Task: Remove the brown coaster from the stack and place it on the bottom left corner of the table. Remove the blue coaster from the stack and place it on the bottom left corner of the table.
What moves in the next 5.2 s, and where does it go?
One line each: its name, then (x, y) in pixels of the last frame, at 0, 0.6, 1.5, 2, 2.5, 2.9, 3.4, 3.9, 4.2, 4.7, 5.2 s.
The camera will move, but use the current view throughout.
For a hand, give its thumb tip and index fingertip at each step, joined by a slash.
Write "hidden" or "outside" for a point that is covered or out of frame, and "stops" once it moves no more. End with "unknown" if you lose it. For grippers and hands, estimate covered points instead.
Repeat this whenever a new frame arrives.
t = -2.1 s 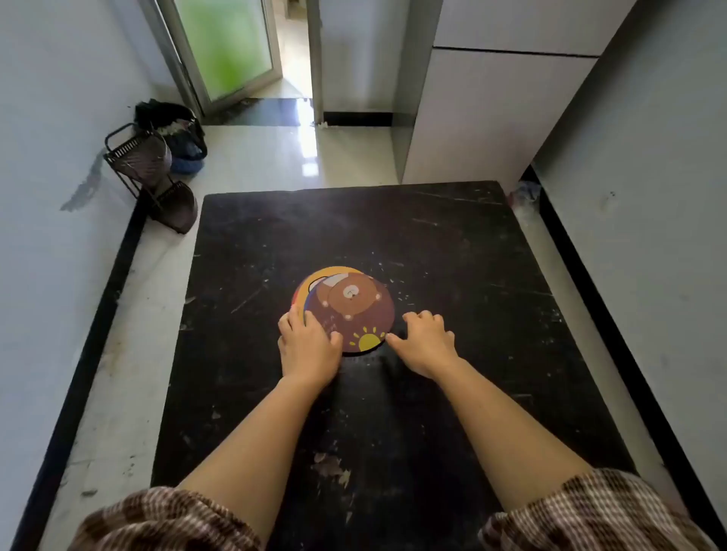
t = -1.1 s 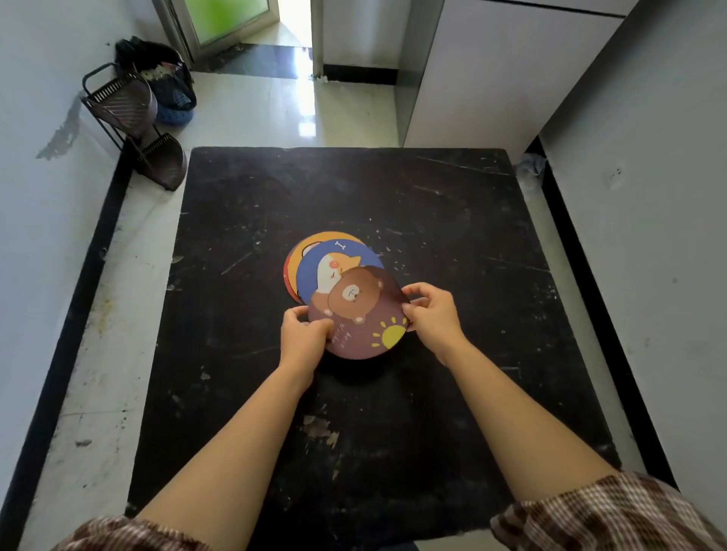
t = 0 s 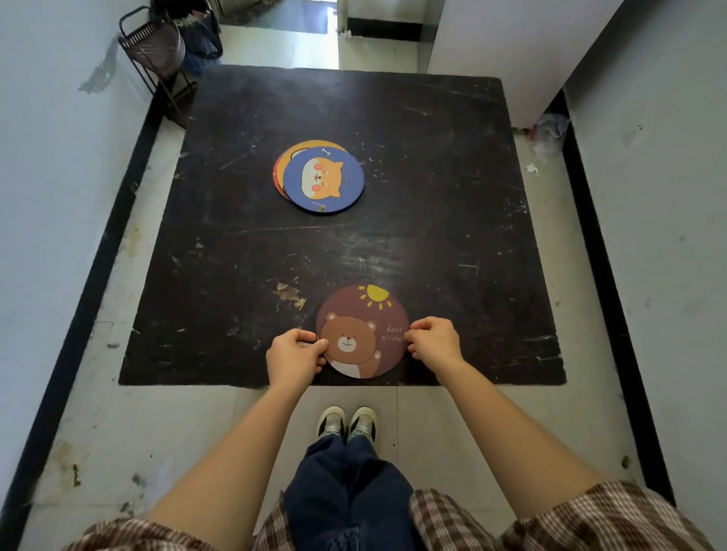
blue coaster with dog: (324, 180) (324, 180) (324, 180) (324, 180) (324, 180) (324, 180) (324, 180) (324, 180) (324, 180) (326, 180) (346, 171)
left hand: (324, 340)/(318, 341) (314, 348)/(309, 347) (345, 333)/(335, 322) (458, 316)/(451, 307) (558, 297)/(537, 280) (534, 229)/(516, 223) (488, 184)/(467, 182) (432, 166)/(410, 170) (380, 175)/(352, 180) (348, 195)/(329, 219) (359, 182)/(331, 191)
right hand: (407, 336)/(406, 332) (395, 339)/(396, 329) (413, 341)/(417, 330) (507, 330)/(506, 325) (590, 294)/(582, 276) (559, 228)/(547, 210) (503, 173)/(489, 156) (450, 149)/(429, 139) (396, 152)/(376, 140) (348, 160)/(338, 151) (364, 155)/(354, 152)

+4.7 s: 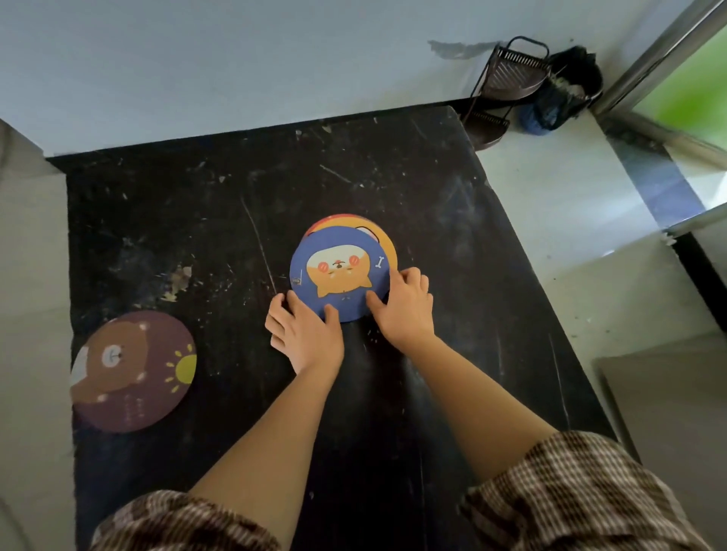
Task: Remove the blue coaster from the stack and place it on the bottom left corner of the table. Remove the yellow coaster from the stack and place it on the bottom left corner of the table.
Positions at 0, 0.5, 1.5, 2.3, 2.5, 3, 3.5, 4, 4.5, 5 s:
blue coaster with dog: (340, 274) (348, 292) (418, 484) (406, 515) stops
left hand: (325, 305)/(287, 293) (326, 313)/(297, 282) (379, 519)/(374, 505) (358, 535)/(340, 509) (354, 535)/(337, 507) (352, 533)/(334, 504) (351, 531)/(332, 504) (375, 534)/(357, 497) (513, 481)/(493, 442) (628, 425)/(595, 396)
right hand: (368, 290)/(387, 274) (380, 307)/(383, 293) (461, 486)/(456, 483) (464, 526)/(473, 534) (463, 530)/(471, 537) (458, 526)/(463, 530) (458, 523)/(462, 529) (473, 541)/(479, 521) (566, 493)/(568, 470) (676, 424)/(663, 387)

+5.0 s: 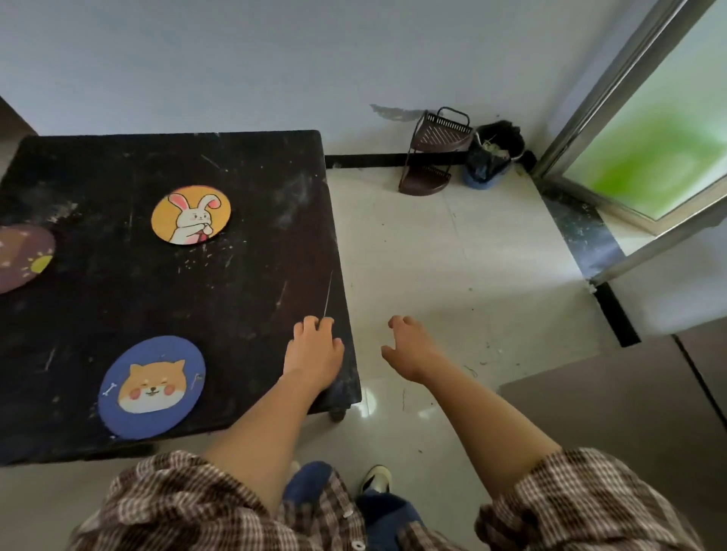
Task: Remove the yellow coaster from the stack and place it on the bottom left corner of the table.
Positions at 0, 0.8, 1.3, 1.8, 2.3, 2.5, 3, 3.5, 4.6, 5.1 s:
yellow coaster with rabbit: (191, 215) (191, 215) (191, 215) (191, 215) (191, 215) (193, 215) (199, 212) (257, 210) (299, 228) (301, 229)
left hand: (336, 334)/(328, 317) (325, 239)/(312, 232) (280, 222)/(262, 222) (253, 217)/(232, 222) (194, 228)/(174, 248) (190, 227)/(182, 242) (195, 226)/(177, 233) (278, 218)/(264, 228) (304, 251)/(303, 258) (307, 252)/(306, 261)
right hand: (384, 344)/(391, 321) (366, 231)/(365, 215) (306, 207)/(298, 199) (269, 195)/(257, 188) (214, 189)/(216, 190) (212, 191)/(219, 193) (215, 188)/(216, 189) (268, 184)/(244, 186) (300, 202)/(290, 200) (298, 203)/(289, 202)

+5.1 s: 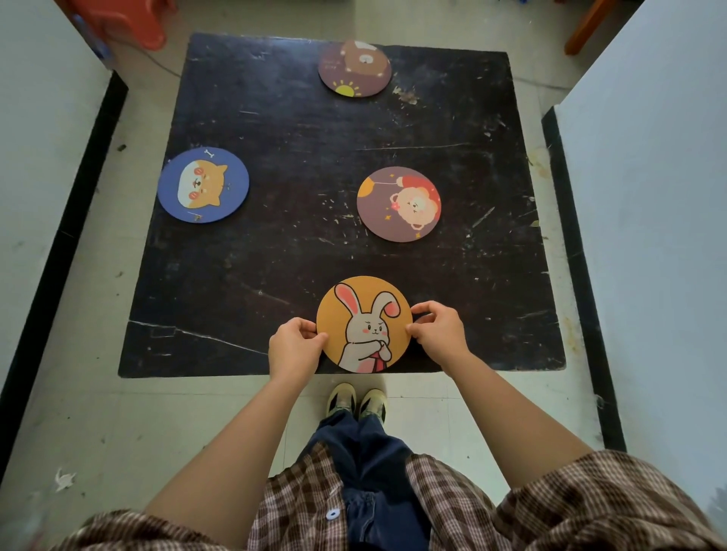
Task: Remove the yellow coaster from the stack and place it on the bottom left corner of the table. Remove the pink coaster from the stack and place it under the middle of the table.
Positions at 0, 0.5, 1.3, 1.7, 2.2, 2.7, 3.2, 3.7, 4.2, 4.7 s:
pink coaster with bear and balloon: (399, 204) (399, 204) (399, 204) (399, 204) (399, 204) (399, 204) (399, 204) (399, 204) (401, 207) (439, 187)
left hand: (325, 331)/(316, 328) (325, 331)/(312, 324) (396, 298)/(383, 283) (474, 287)/(455, 268) (502, 263)/(475, 250) (460, 221)/(429, 219) (437, 211)/(410, 221) (427, 212)/(411, 248) (428, 222)/(408, 243) (458, 205)/(451, 207)
right hand: (406, 324)/(409, 311) (406, 323)/(410, 312) (442, 312)/(449, 296) (511, 298)/(514, 279) (539, 255)/(533, 239) (499, 197)/(486, 179) (453, 169)/(432, 159) (414, 166)/(387, 157) (400, 172)/(390, 166) (443, 152)/(440, 148)

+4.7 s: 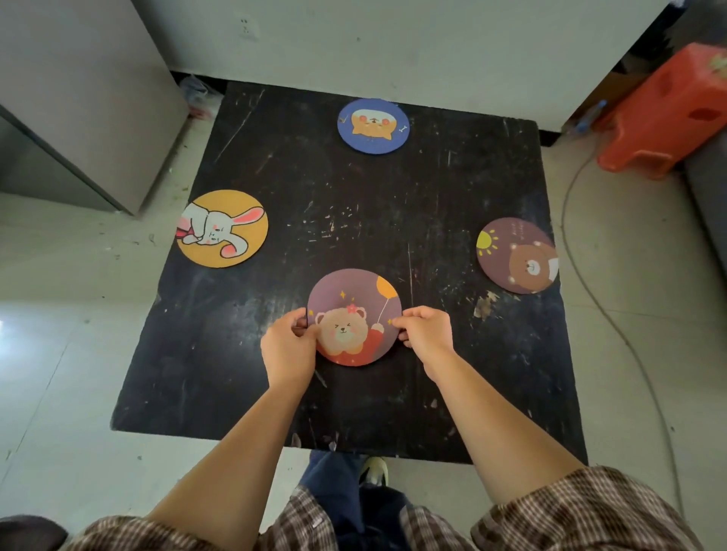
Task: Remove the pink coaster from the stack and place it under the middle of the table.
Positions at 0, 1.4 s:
pink coaster with bear and balloon: (354, 317) (353, 396)
left hand: (317, 321)/(317, 313) (305, 400)/(301, 384)
right hand: (393, 321)/(397, 317) (395, 405)/(399, 413)

